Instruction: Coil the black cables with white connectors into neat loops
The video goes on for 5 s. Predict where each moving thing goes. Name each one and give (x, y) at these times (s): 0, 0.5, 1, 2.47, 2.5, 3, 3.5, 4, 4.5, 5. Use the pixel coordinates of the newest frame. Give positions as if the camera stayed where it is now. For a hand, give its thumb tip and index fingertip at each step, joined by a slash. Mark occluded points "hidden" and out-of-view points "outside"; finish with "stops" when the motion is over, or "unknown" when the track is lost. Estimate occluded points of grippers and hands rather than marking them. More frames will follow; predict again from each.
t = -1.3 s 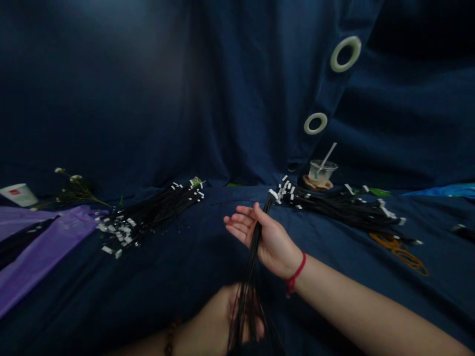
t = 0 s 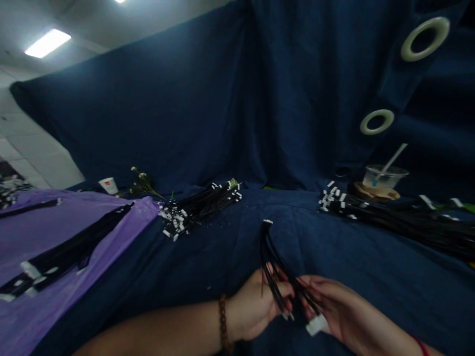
black cable harness with white connectors: (280, 272) (281, 271) (261, 255) (246, 252) (247, 254) (282, 230) (363, 190) (299, 186) (273, 182) (276, 185)
left hand: (298, 290)/(291, 280) (284, 272)/(273, 268) (257, 235)/(249, 236) (250, 233)/(250, 240) (250, 234)/(250, 240) (280, 194)/(278, 201) (322, 156)/(335, 159) (285, 156)/(291, 157) (243, 139)/(248, 130) (235, 134)/(238, 126)
right hand: (308, 289)/(298, 286) (312, 289)/(300, 277) (321, 273)/(321, 285) (255, 247)/(250, 242) (257, 247)/(251, 242) (278, 251)/(269, 225) (374, 232)/(365, 230) (359, 199)/(339, 198) (325, 220)/(312, 216) (290, 242)/(276, 230)

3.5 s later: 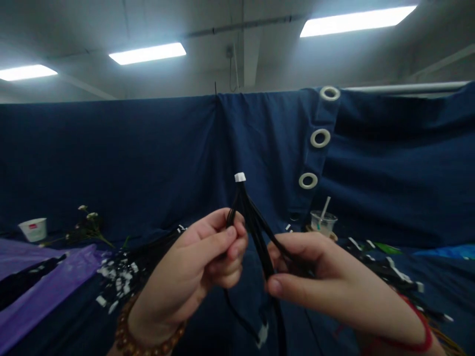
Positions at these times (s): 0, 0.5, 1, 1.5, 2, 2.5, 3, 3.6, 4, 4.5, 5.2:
black cable harness with white connectors: (264, 257) (235, 248) (214, 245) (214, 249) (240, 261) (245, 267) (244, 268) (238, 262) (243, 262) (243, 269) (239, 266)
left hand: (239, 231)/(244, 235) (225, 222)/(227, 225) (195, 205)/(195, 204) (187, 203)/(185, 204) (227, 225)/(228, 230) (242, 237)/(243, 238) (248, 248)/(247, 241) (247, 235)/(244, 233) (245, 228)/(247, 235) (250, 241)/(250, 243) (248, 232)/(249, 234)
right hand: (271, 294)/(274, 289) (274, 260)/(268, 257) (257, 279)/(248, 274) (232, 304)/(222, 290) (239, 277)/(239, 273) (249, 266)/(251, 259) (252, 262)/(250, 259) (263, 251)/(258, 253) (274, 239)/(269, 240) (257, 260)/(255, 259) (254, 255)/(252, 255)

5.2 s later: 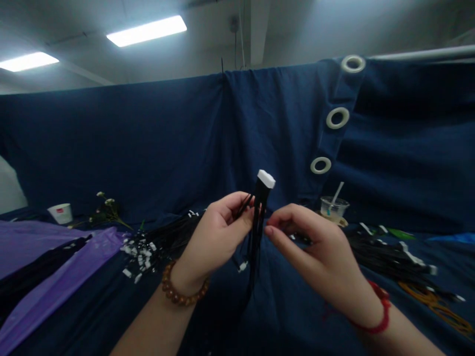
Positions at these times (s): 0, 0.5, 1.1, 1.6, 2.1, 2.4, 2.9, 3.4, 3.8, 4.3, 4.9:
black cable harness with white connectors: (255, 242) (192, 213) (206, 221) (211, 223) (210, 221) (210, 221) (220, 229) (242, 233) (218, 208) (226, 204) (246, 235)
left hand: (264, 210)/(264, 213) (179, 170)/(179, 173) (187, 177)/(190, 176) (185, 175)/(188, 176) (188, 170)/(190, 172) (189, 172)/(193, 175) (218, 179)/(216, 194) (230, 183)/(230, 196) (209, 178)/(206, 190) (220, 190)/(218, 187) (242, 208)/(243, 197)
right hand: (269, 233)/(267, 233) (263, 275)/(256, 285) (251, 259)/(241, 242) (254, 245)/(243, 251) (255, 262)/(253, 263) (260, 253)/(257, 257) (259, 286)/(261, 276) (316, 307)/(303, 292) (291, 205)/(288, 204) (325, 196)/(300, 183) (293, 216)/(287, 223)

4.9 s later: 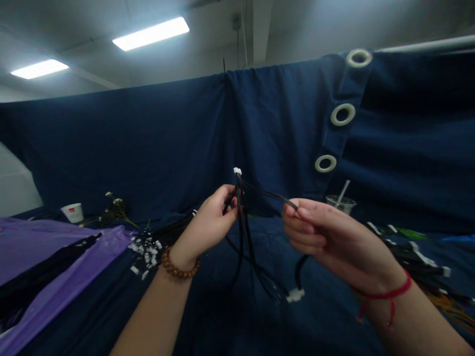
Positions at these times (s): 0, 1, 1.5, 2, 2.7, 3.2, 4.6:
black cable harness with white connectors: (249, 232) (238, 232) (229, 194) (234, 222) (240, 242) (289, 279) (265, 319)
left hand: (244, 206)/(245, 196) (234, 193)/(218, 223) (200, 176)/(192, 199) (210, 181)/(207, 188) (218, 182)/(218, 195) (286, 231)/(280, 251) unknown
right hand: (295, 214)/(289, 221) (293, 216)/(289, 225) (318, 213)/(318, 214) (320, 272)/(295, 240) (328, 238)/(317, 209) (299, 235)/(294, 222) (251, 275)/(256, 282)

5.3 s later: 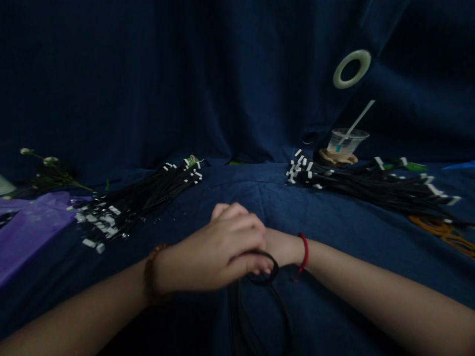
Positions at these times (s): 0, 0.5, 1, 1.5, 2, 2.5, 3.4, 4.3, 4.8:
black cable harness with white connectors: (258, 302) (250, 296) (249, 293) (248, 283) (235, 289) (234, 294) (223, 278) (230, 289) (230, 294)
left hand: (268, 268)/(262, 268) (219, 262)/(228, 247) (230, 270)/(222, 278) (230, 251)/(215, 270) (228, 253)/(228, 262) (227, 249)/(224, 259) (229, 261)/(226, 265) (226, 247)/(230, 248) (228, 249)/(229, 253)
right hand: (236, 267)/(246, 267) (239, 263)/(244, 262) (232, 273)/(238, 272) (231, 267)/(235, 264) (224, 258)/(230, 246) (229, 257)/(230, 258) (221, 261)/(232, 265) (230, 250)/(231, 251) (229, 252)/(230, 254)

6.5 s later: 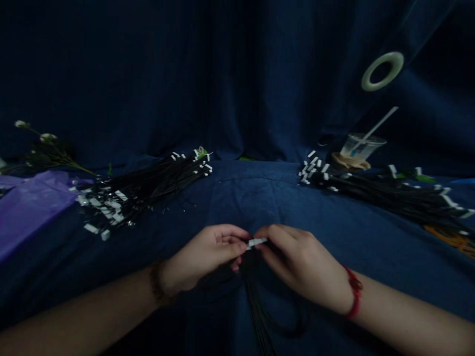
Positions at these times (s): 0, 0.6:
right hand: (265, 248)/(255, 244) (261, 255)/(256, 255)

